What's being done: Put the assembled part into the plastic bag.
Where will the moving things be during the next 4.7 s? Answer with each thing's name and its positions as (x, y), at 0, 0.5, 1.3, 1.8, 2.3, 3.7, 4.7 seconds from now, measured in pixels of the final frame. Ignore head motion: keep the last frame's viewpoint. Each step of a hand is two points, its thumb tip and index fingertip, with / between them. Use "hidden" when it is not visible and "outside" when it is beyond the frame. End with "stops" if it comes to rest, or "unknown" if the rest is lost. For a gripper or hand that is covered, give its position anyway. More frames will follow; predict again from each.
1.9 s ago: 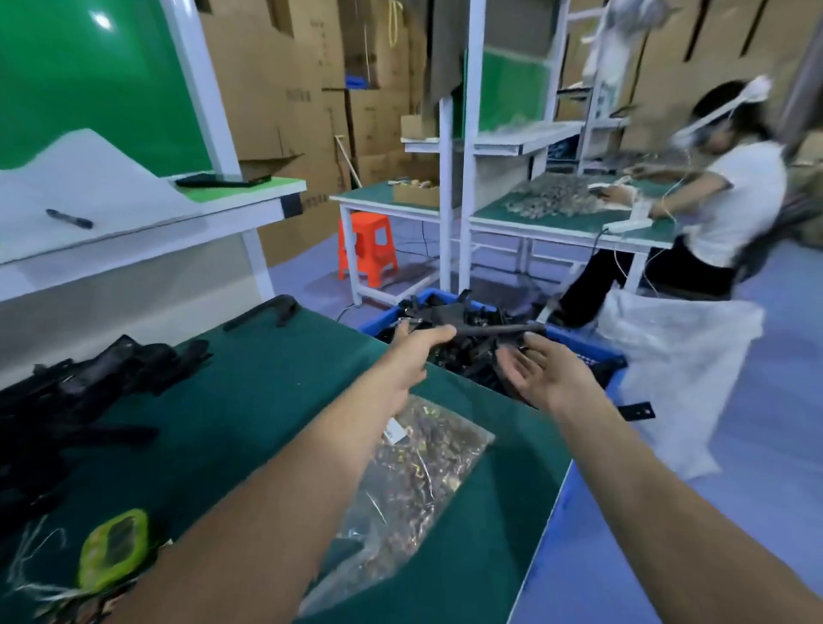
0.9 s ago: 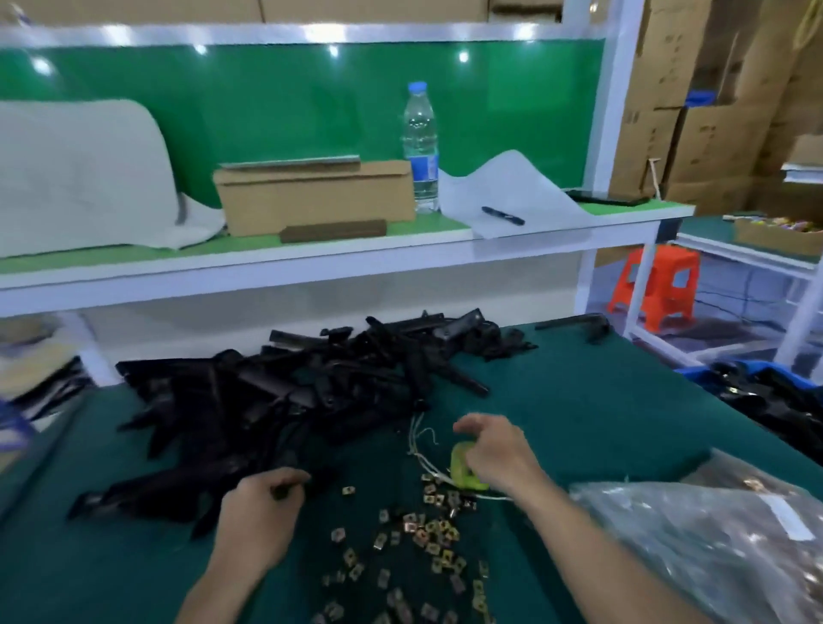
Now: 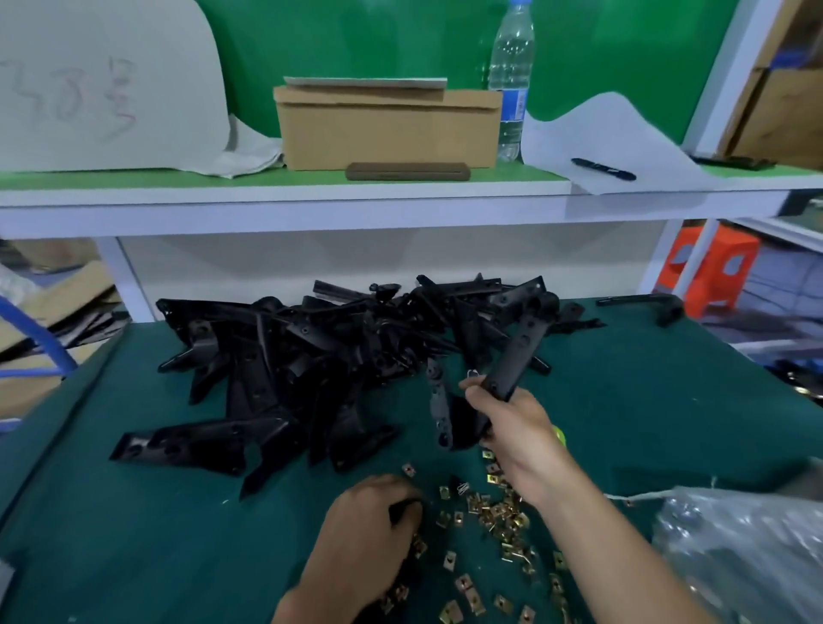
black plastic bracket: (489, 392) (505, 470) (513, 476) (512, 480) (504, 479) (515, 479) (513, 474)
left hand: (415, 500)/(430, 497) (431, 533)/(447, 515) (415, 488)/(430, 526) (425, 499)/(417, 510) (422, 502)/(425, 502) (444, 529)/(456, 535) (424, 497)/(434, 497)
right hand: (466, 391)/(459, 389) (481, 474)/(477, 462) (490, 476)/(488, 468) (488, 476)/(487, 469) (483, 475)/(481, 469) (487, 454)/(490, 467) (483, 457)/(489, 468)

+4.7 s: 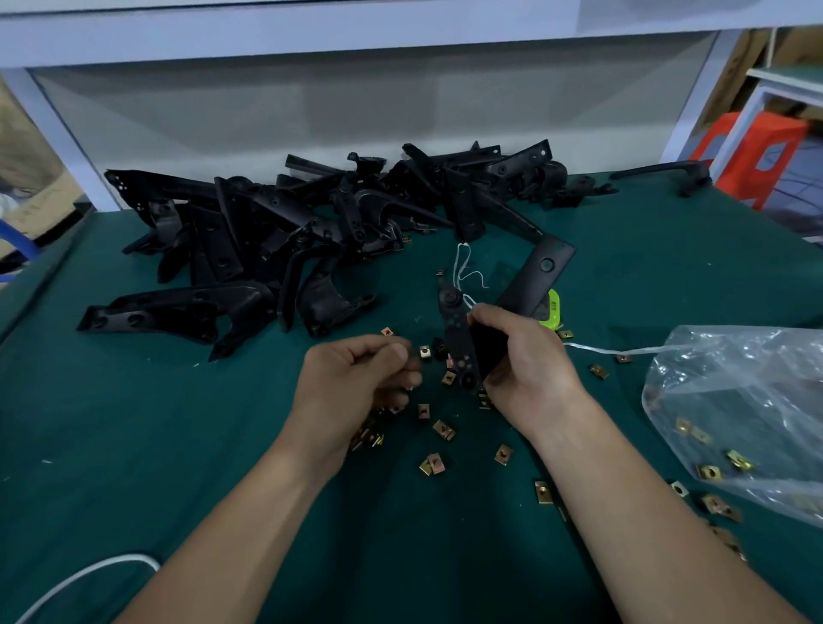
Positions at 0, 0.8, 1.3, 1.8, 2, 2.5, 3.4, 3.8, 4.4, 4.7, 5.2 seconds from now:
black plastic bracket: (496, 324) (492, 324) (488, 326) (480, 328) (479, 328) (475, 328) (461, 342) (511, 322) (506, 324) (494, 324) (492, 326)
small brass metal clip: hidden hidden (419, 350) (422, 348) (418, 350) (418, 349) (417, 352) (467, 312) (460, 308) (447, 318) (446, 320)
left hand: (398, 349)/(409, 349) (412, 342)/(401, 368) (418, 354)/(423, 344) (423, 354)/(421, 346) (413, 339)/(422, 346) (406, 330)/(417, 363) (411, 343)/(428, 368) (510, 463)/(521, 445) (430, 377)/(442, 381) (430, 362)/(442, 344) (424, 359)/(436, 368)
right hand: (465, 311)/(469, 317) (463, 310)/(467, 318) (457, 316)/(461, 322) (449, 322)/(452, 323) (448, 320)/(452, 323) (441, 325)/(447, 325) (434, 328)/(441, 333) (479, 305)/(487, 307) (476, 309)/(482, 310) (464, 312)/(467, 315) (462, 313)/(464, 317)

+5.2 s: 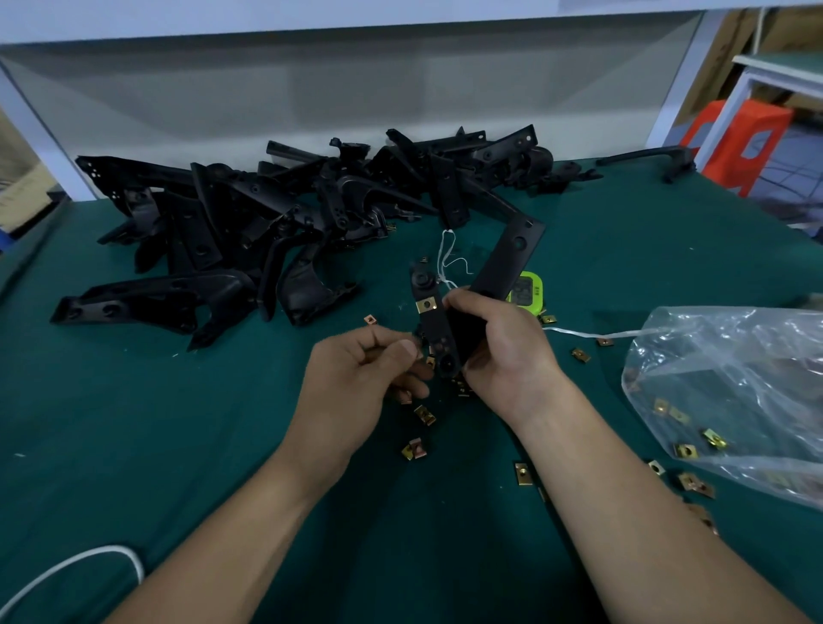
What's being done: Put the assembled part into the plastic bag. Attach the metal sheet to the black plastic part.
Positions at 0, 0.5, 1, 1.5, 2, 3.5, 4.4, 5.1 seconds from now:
black plastic bracket: (473, 310) (468, 313) (453, 318) (447, 317) (454, 303) hidden hidden hidden
small brass metal clip: (427, 305) (421, 304) (407, 311) (410, 309) (418, 299) hidden hidden hidden
small brass metal clip: (426, 359) (425, 353) (425, 354) (435, 349) (450, 341) hidden hidden hidden
left hand: (404, 344)/(417, 353) (418, 343)/(427, 328) (420, 336)/(402, 279) (427, 347)/(437, 310) (445, 337)/(455, 311) outside (454, 336)/(433, 296) (423, 316)/(428, 312)
right hand: (443, 298)/(445, 301) (438, 301)/(439, 307) (426, 302)/(434, 309) (416, 303)/(425, 315) (423, 291)/(435, 308) outside (484, 229)/(521, 205) (551, 195)/(547, 187)

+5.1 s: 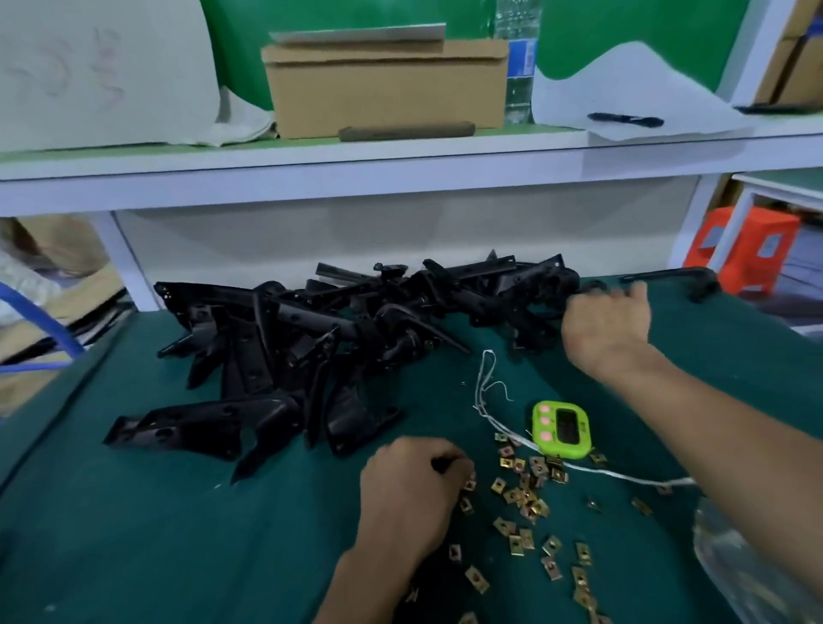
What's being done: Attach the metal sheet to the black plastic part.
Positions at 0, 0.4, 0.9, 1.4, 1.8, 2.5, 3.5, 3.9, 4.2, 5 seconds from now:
black plastic bracket: (556, 293) (586, 307) (522, 444) (510, 478) (493, 491) (522, 488) (507, 504) (502, 509) (499, 510) (495, 520)
black plastic bracket: (514, 322) (532, 361) stops
small brass metal clip: hidden hidden hidden (433, 469) hidden hidden (472, 505) (468, 507) (462, 499) (461, 507)
left hand: (470, 456)/(475, 452) (437, 438)/(431, 424) (425, 460)/(444, 467) (435, 476)/(434, 456) (449, 484)/(475, 468) (489, 487)/(508, 483) (466, 508)/(476, 499) (457, 505)/(471, 498) (450, 500)/(468, 495) (453, 505)/(463, 505)
right hand: (587, 326)/(581, 316) (612, 342)/(610, 339) (533, 513)/(527, 500) (571, 514)/(528, 477) (503, 532)/(467, 503) (536, 497)/(504, 492) (541, 535)/(509, 526) (536, 511)/(489, 512) (535, 517)/(484, 509) (536, 527)/(491, 518)

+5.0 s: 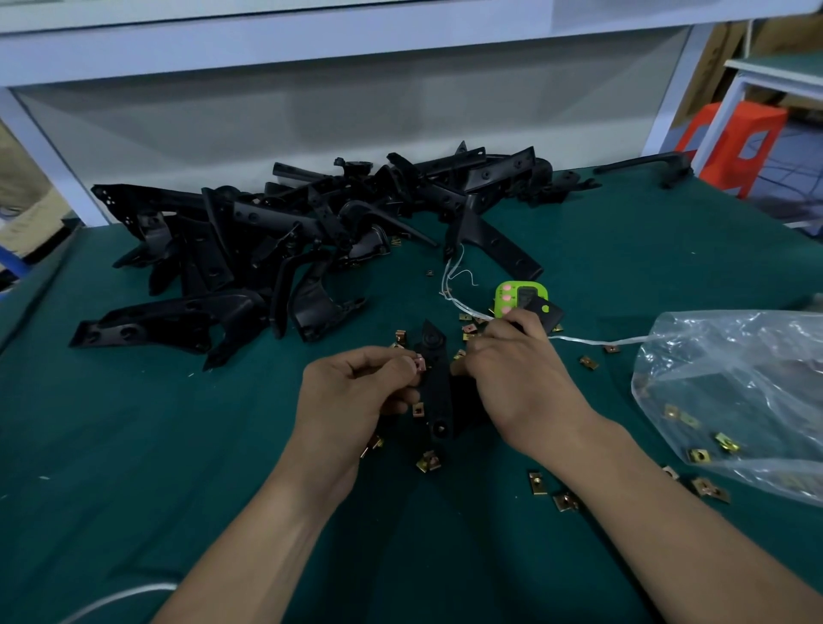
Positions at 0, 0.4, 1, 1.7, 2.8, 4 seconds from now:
black plastic bracket: (457, 383) (455, 387) (457, 393) (468, 366) (495, 351) (496, 352)
small brass metal clip: (419, 364) (426, 370) (429, 371) (415, 361) (448, 330) (448, 333)
left hand: (413, 365)/(420, 361) (417, 370)/(425, 367) (456, 393)/(457, 367) (431, 360)/(437, 365) (399, 374)/(408, 359) (401, 360)/(416, 355)
right hand: (493, 385)/(453, 383) (490, 387)/(468, 394) (495, 392)/(472, 387) (453, 324)/(443, 344) (484, 312)/(487, 325) (484, 313)/(486, 321)

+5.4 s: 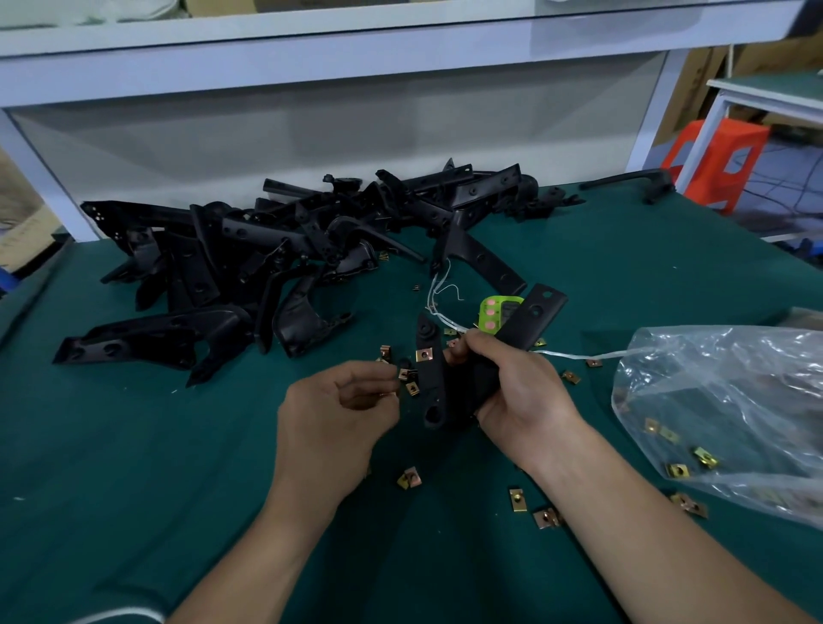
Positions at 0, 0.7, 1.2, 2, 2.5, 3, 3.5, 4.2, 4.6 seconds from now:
black plastic bracket: (473, 368) (474, 368) (476, 366) (478, 366) (478, 370) (481, 370) (480, 373) (475, 377) (463, 381)
small brass metal clip: (424, 354) (424, 354) (426, 353) (430, 356) (430, 366) (437, 371) (438, 378) (431, 384) (421, 387)
small brass metal clip: hidden hidden (381, 365) (421, 395) (415, 420) (439, 420) (441, 427) (445, 431) (448, 433)
left hand: (393, 400)/(401, 375) (389, 375)/(402, 382) (380, 361)/(384, 405) (415, 399)/(430, 369) (412, 424)/(416, 370) (450, 427)/(442, 379) (449, 436)/(441, 371) (449, 439)/(440, 368) (464, 446)/(440, 363)
right hand: (461, 333)/(457, 345) (461, 334)/(457, 345) (459, 337)/(454, 343) (459, 334)/(456, 341) (453, 335)/(453, 349) (452, 334)/(454, 354) (451, 336)/(455, 352) (446, 340)/(452, 352) (437, 344)/(444, 370)

